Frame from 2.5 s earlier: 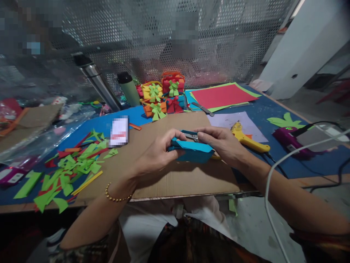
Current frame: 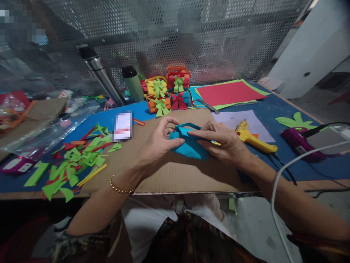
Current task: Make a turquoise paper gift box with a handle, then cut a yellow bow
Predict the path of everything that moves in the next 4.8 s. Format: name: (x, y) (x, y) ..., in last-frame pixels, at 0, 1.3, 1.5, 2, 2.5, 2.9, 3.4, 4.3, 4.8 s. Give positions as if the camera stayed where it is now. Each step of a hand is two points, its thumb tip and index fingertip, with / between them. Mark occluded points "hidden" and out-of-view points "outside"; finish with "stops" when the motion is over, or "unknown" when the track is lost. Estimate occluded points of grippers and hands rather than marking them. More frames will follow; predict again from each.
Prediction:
turquoise paper gift box with handle: (189, 145) (190, 149) (190, 149) (190, 147) (194, 147) stops
left hand: (189, 140)/(178, 124) (193, 147)/(192, 144) (195, 144)/(190, 145) (191, 142)/(191, 135) (192, 145)/(181, 128) (190, 144)/(192, 141) (187, 143)/(192, 137) (185, 143)/(187, 142) (187, 148)/(185, 143)
right hand: (198, 139)/(186, 133) (196, 141)/(194, 143) (194, 142)/(191, 142) (194, 140)/(193, 139) (198, 134)/(204, 147) (195, 134)/(203, 145) (195, 134)/(204, 146) (191, 140)/(196, 146) (192, 141)/(196, 145)

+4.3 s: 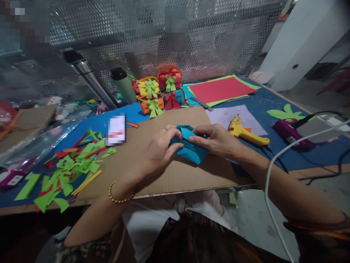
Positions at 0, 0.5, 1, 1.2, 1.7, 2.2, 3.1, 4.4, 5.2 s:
turquoise paper gift box with handle: (190, 147) (189, 146) (184, 145) (182, 145) (181, 146) (180, 131) (186, 132) (195, 136) (207, 147)
left hand: (179, 142)/(181, 141) (182, 147)/(180, 142) (177, 143)/(176, 138) (177, 143)/(173, 135) (185, 134)/(182, 140) (171, 123)/(169, 122) (181, 129)/(180, 128) (179, 138)/(179, 144) (183, 155)/(181, 160)
right hand: (185, 139)/(190, 144) (187, 140)/(191, 143) (182, 148)/(181, 136) (184, 146)/(181, 131) (184, 147)/(179, 133) (206, 119)/(200, 106) (190, 130)/(194, 132) (205, 127)/(203, 129) (215, 131)/(211, 133)

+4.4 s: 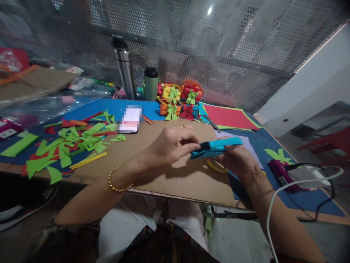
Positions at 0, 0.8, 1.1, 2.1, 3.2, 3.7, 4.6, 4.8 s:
turquoise paper gift box with handle: (213, 148) (228, 161) (228, 164) (203, 145) (195, 134) (198, 139) (198, 136) (204, 131)
left hand: (200, 145)/(198, 151) (210, 161)/(208, 165) (210, 165)/(214, 172) (192, 146)/(201, 135) (198, 135)/(189, 127) (197, 131)/(188, 132) (192, 126)/(190, 127) (197, 143)/(185, 111)
right hand: (224, 144)/(217, 145) (234, 149)/(227, 151) (237, 151)/(229, 152) (207, 149)/(212, 129) (201, 143)/(196, 136) (207, 147)/(205, 142) (213, 142)/(207, 138) (219, 138)/(211, 136)

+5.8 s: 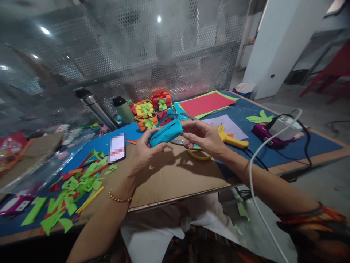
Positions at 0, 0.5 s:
right hand: (182, 136)/(181, 128) (178, 138)/(183, 138)

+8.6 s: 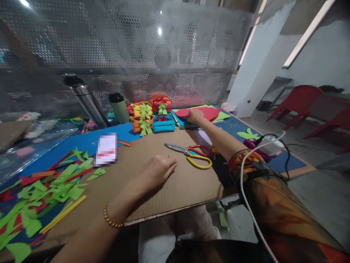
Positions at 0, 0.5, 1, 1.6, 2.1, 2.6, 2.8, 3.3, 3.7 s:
right hand: (186, 119)/(188, 115) (178, 123)/(181, 121) unknown

